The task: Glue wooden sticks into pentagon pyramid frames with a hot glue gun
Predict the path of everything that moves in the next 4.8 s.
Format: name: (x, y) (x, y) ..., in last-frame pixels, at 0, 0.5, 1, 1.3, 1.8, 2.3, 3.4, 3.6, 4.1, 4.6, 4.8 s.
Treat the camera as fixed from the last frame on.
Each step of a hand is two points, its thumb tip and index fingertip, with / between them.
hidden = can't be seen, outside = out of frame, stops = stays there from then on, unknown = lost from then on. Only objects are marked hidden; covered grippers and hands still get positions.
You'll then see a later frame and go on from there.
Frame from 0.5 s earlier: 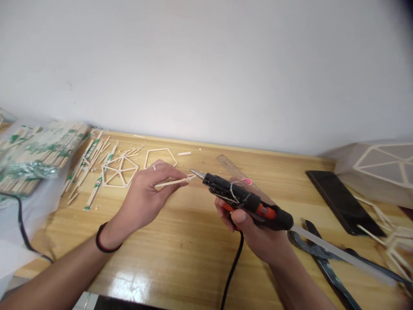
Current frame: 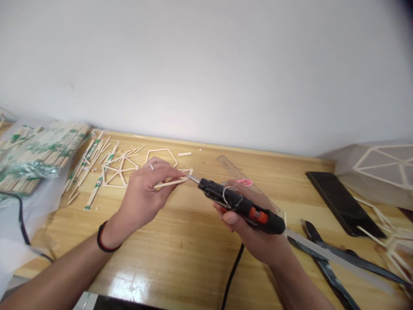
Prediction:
black and orange hot glue gun: (239, 205) (222, 207) (211, 209) (233, 203) (244, 203) (240, 202) (243, 203) stops
wooden stick pentagon frame: (173, 179) (171, 177) (170, 176) (167, 173) (177, 200) (177, 203) (177, 203) (177, 203) (179, 206) stops
left hand: (182, 179)/(187, 178) (175, 175)/(183, 175) (170, 175)/(178, 177) (181, 173)/(178, 178) (192, 190)/(185, 192) (193, 193)/(183, 196) (193, 193)/(185, 196) (193, 194)/(184, 197) (195, 197)/(187, 199) (195, 200)/(186, 203) (195, 200)/(185, 204)
right hand: (218, 210)/(224, 216) (202, 207)/(221, 214) (194, 209)/(210, 215) (209, 203)/(222, 211) (228, 210)/(221, 213) (227, 208)/(221, 213) (230, 207)/(235, 216) (230, 206)/(234, 216) (234, 204)/(223, 213) (238, 206)/(220, 196) (237, 206)/(221, 212)

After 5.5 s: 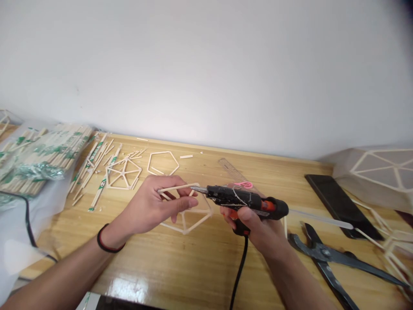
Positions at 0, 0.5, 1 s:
wooden stick pentagon frame: (183, 208) (184, 208) (182, 198)
right hand: (236, 207)/(226, 217) (241, 207)/(223, 214) (244, 205)/(226, 210)

